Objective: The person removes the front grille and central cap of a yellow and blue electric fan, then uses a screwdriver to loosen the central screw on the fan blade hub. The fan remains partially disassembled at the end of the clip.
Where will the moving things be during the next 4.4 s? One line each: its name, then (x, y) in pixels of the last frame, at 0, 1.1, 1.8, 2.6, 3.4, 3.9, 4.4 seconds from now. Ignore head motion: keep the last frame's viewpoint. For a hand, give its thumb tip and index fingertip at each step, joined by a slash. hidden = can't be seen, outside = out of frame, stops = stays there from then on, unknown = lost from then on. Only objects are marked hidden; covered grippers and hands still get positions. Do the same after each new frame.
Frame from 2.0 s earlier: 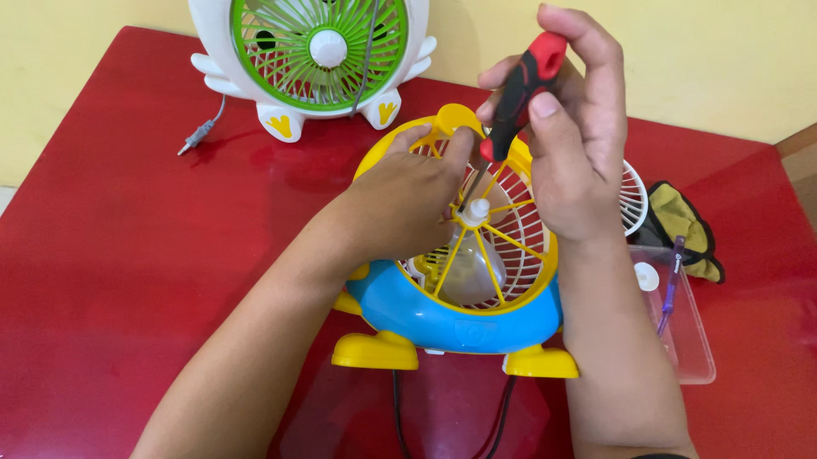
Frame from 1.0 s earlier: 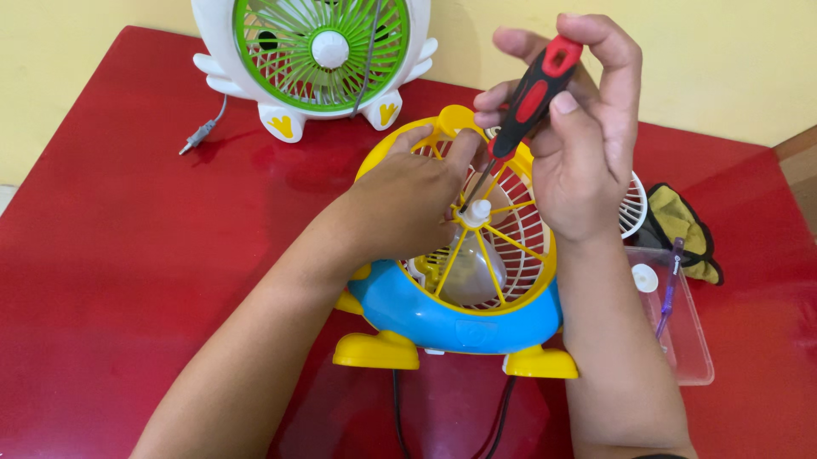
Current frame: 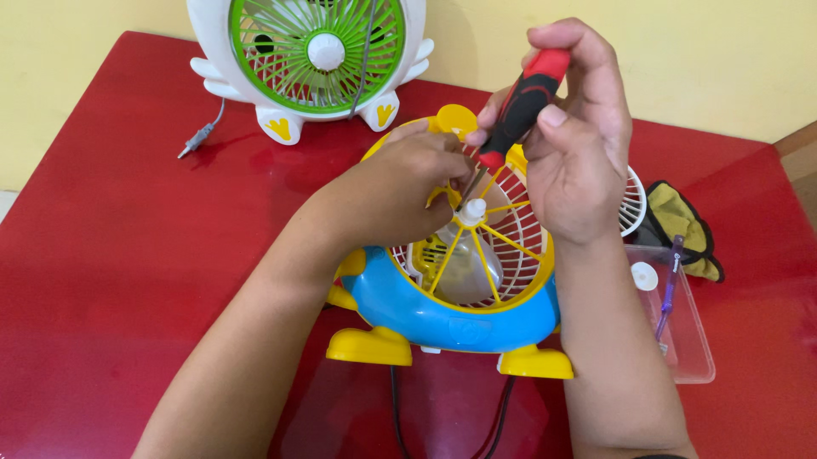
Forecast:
red and black screwdriver: (517, 119) (516, 111) (512, 117) (501, 106) (541, 96) (541, 95) (473, 130)
left hand: (446, 206)/(463, 190) (441, 212)/(451, 203) (444, 212)/(451, 202) (443, 213)/(448, 205) (457, 221)/(450, 211) (478, 203)/(486, 145) (490, 175)/(488, 85)
right hand: (548, 110)/(546, 39) (552, 104)/(559, 36) (523, 98)/(558, 44) (530, 89)/(544, 29) (594, 65)/(614, 17) (577, 73)/(613, 22) (473, 152)/(517, 85)

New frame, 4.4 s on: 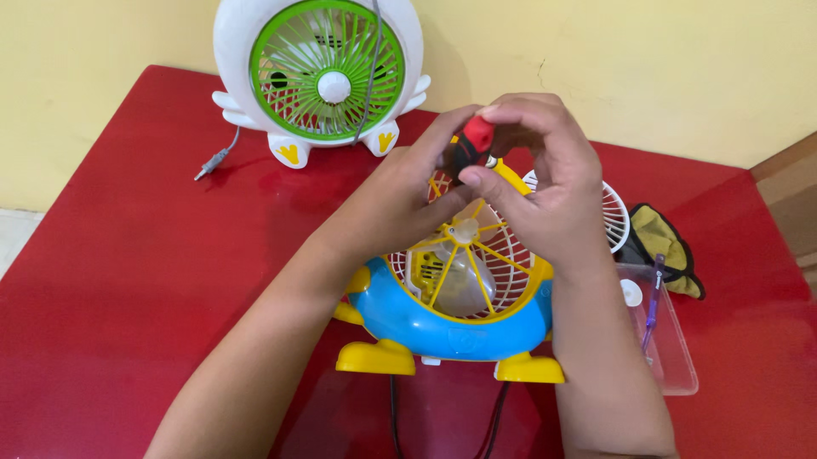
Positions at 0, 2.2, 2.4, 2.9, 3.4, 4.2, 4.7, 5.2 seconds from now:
red and black screwdriver: (468, 153) (428, 138) (445, 143) (451, 148) (460, 145) (460, 140) (473, 136) (467, 143)
left hand: (485, 194)/(481, 115) (454, 155)/(444, 103) (470, 172)/(458, 103) (472, 181)/(455, 78) (462, 157)/(463, 98) (468, 159)/(464, 78) (470, 173)/(468, 83) (489, 184)/(464, 91)

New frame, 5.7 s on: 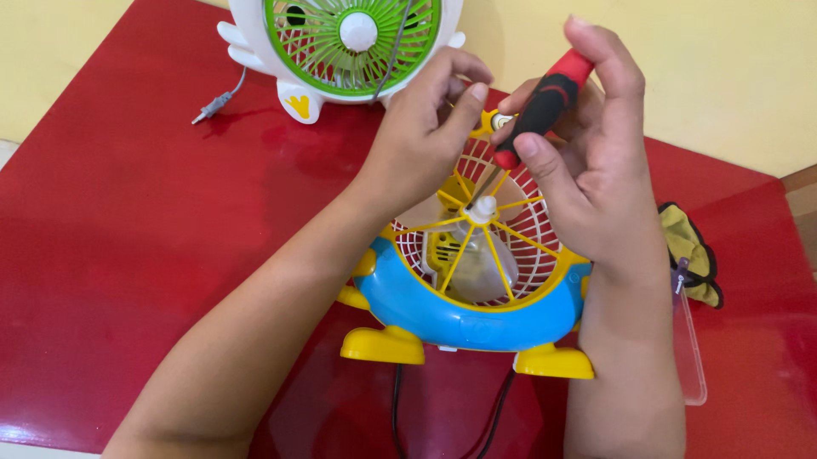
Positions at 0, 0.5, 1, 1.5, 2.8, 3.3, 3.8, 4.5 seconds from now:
left hand: (481, 87)/(484, 80) (491, 136)/(495, 123) (506, 133)/(498, 127) (488, 139)/(495, 125) (492, 138)/(487, 125) (497, 169)/(498, 132) (498, 163)/(497, 138) (495, 147)/(485, 121)
right hand: (515, 140)/(583, 40) (512, 139)/(575, 56) (499, 153)/(583, 57) (533, 137)/(584, 40) (533, 131)/(581, 34) (519, 139)/(592, 64) (517, 132)/(603, 54) (512, 128)/(598, 34)

